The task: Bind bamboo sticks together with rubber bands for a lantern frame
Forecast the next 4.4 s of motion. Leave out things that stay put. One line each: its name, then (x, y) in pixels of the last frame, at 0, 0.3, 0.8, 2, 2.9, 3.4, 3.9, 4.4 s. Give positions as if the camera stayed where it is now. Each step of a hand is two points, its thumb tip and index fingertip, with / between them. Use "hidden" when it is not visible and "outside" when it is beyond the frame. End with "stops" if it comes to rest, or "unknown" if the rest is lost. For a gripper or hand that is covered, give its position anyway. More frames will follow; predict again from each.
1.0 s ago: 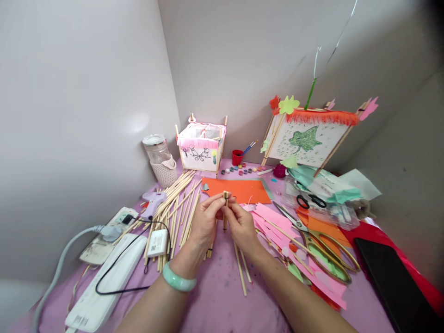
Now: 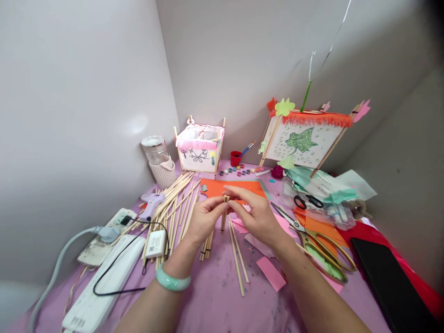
banded bamboo stick bundle: (210, 242) (210, 242) (210, 242) (211, 233) (222, 208) stops
left hand: (230, 203)/(233, 198) (221, 197)/(223, 193) (221, 198)/(222, 199) (215, 216)/(212, 218) (225, 202)/(228, 208) (227, 201)/(230, 202) (228, 204)/(232, 204) (229, 204)/(232, 203)
right hand: (231, 202)/(224, 190) (220, 222)/(216, 228) (216, 221)/(215, 233) (226, 213)/(227, 221) (224, 216)/(220, 219) (222, 215)/(219, 220) (224, 218)/(223, 224) (225, 219)/(222, 226)

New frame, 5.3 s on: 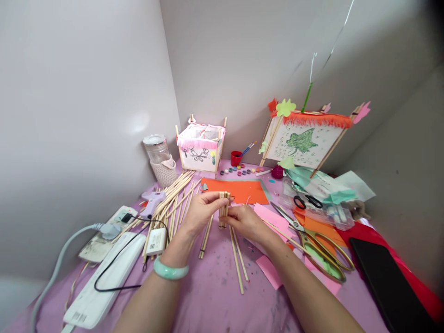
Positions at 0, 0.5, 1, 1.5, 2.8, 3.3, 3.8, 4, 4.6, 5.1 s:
large gold-handled scissors: (311, 240) (311, 240) (311, 240) (311, 240) (322, 237) (299, 228) (272, 217) stops
left hand: (228, 200)/(231, 197) (232, 202)/(235, 201) (233, 200)/(236, 202) (231, 200)/(235, 203) (235, 200)/(238, 201) (233, 201)/(237, 199) (235, 202)/(239, 202) stops
right hand: (223, 219)/(224, 226) (225, 221)/(224, 226) (227, 216)/(223, 223) (226, 219)/(224, 224) (327, 238)/(320, 220) (288, 232)/(282, 206) (280, 220)/(262, 202) (281, 219)/(262, 202) (274, 223)/(261, 203) (274, 219)/(260, 203)

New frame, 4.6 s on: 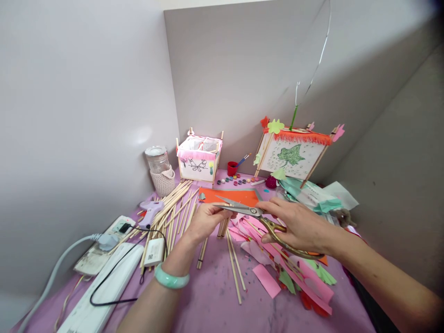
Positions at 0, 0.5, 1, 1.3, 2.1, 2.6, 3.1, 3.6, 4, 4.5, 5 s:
banded bamboo stick bundle: (221, 226) (221, 226) (221, 227) (221, 226) (222, 222) (221, 221) (216, 210) stops
large gold-handled scissors: (268, 225) (268, 226) (266, 226) (265, 226) (268, 231) (268, 237) (266, 239) (267, 233) (266, 232) stops
right hand: (269, 231)/(256, 212) (268, 228)/(255, 212) (269, 226)/(254, 209) (267, 225)/(253, 211) (257, 235)/(256, 219) (259, 241)/(257, 223) (261, 244)/(258, 222) (265, 238)/(259, 217) (266, 237)/(258, 215) (258, 237)/(257, 218) (266, 233)/(257, 217)

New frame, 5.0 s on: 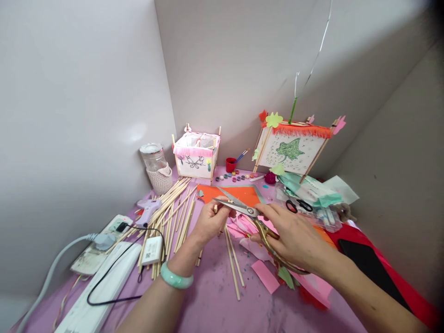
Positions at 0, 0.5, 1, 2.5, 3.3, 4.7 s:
banded bamboo stick bundle: (223, 220) (224, 221) (224, 221) (225, 220) (229, 210) (223, 210)
banded bamboo stick bundle: (216, 209) (216, 209) (216, 209) (215, 209) (218, 215) (209, 216)
large gold-handled scissors: (262, 227) (262, 227) (262, 227) (266, 230) (266, 237) (260, 237)
right hand: (264, 230)/(255, 214) (268, 230)/(254, 211) (267, 229)/(254, 210) (268, 227)/(254, 214) (269, 234)/(261, 227) (264, 235)/(249, 217)

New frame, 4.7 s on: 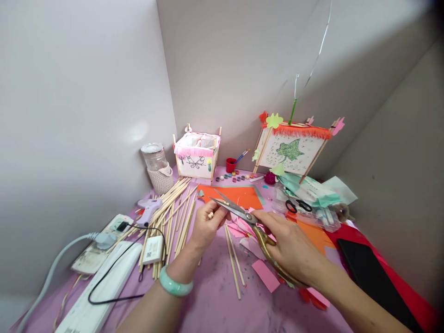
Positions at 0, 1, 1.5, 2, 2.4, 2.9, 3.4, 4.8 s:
banded bamboo stick bundle: (224, 209) (229, 214) (229, 212) (225, 212) (225, 213) (225, 214) (225, 213) (229, 242)
banded bamboo stick bundle: (210, 216) (214, 219) (214, 216) (217, 220) (218, 222) (219, 224) (214, 211) (223, 242)
large gold-handled scissors: (261, 236) (261, 238) (264, 234) (260, 240) (258, 242) (256, 243) (283, 238) (298, 262)
left hand: (228, 206)/(228, 211) (235, 210)/(235, 222) (232, 206)/(234, 212) (228, 208)/(229, 213) (226, 209)/(228, 212) (226, 210)/(227, 214) (229, 199)/(229, 206) (234, 211)/(236, 212)
right hand: (265, 234)/(250, 216) (260, 233)/(251, 221) (266, 231)/(255, 217) (262, 239)/(251, 226) (257, 238)/(249, 225) (257, 238)/(248, 229) (285, 237)/(279, 227) (223, 264)/(222, 271)

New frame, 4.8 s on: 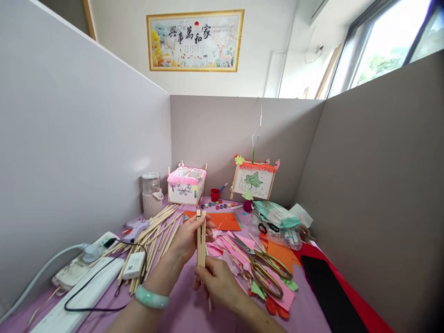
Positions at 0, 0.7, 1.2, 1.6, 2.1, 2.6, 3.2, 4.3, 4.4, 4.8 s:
banded bamboo stick bundle: (203, 246) (205, 250) (200, 251) (201, 247) (200, 249) (201, 249) (200, 250) (197, 256) stops
banded bamboo stick bundle: (198, 246) (200, 249) (196, 251) (197, 247) (196, 250) (196, 249) (195, 250) (193, 258) stops
large gold-handled scissors: (257, 265) (257, 265) (257, 265) (257, 265) (257, 265) (257, 265) (257, 265) (257, 265) (257, 265) (266, 272)
left hand: (207, 217)/(210, 220) (209, 238)/(213, 236) (201, 232)/(210, 228) (202, 235)/(208, 229) (200, 235)/(204, 231) (202, 238)/(207, 231) (202, 236)/(205, 232) (204, 232)/(208, 233) stops
right hand: (197, 269)/(196, 277) (199, 265)/(197, 266) (197, 264)/(194, 268) (197, 261)/(194, 262) (196, 264)/(197, 271) (197, 264)/(197, 270) (196, 265)/(197, 270) (226, 246)/(225, 241) (244, 248)/(244, 247) (266, 270)/(263, 264)

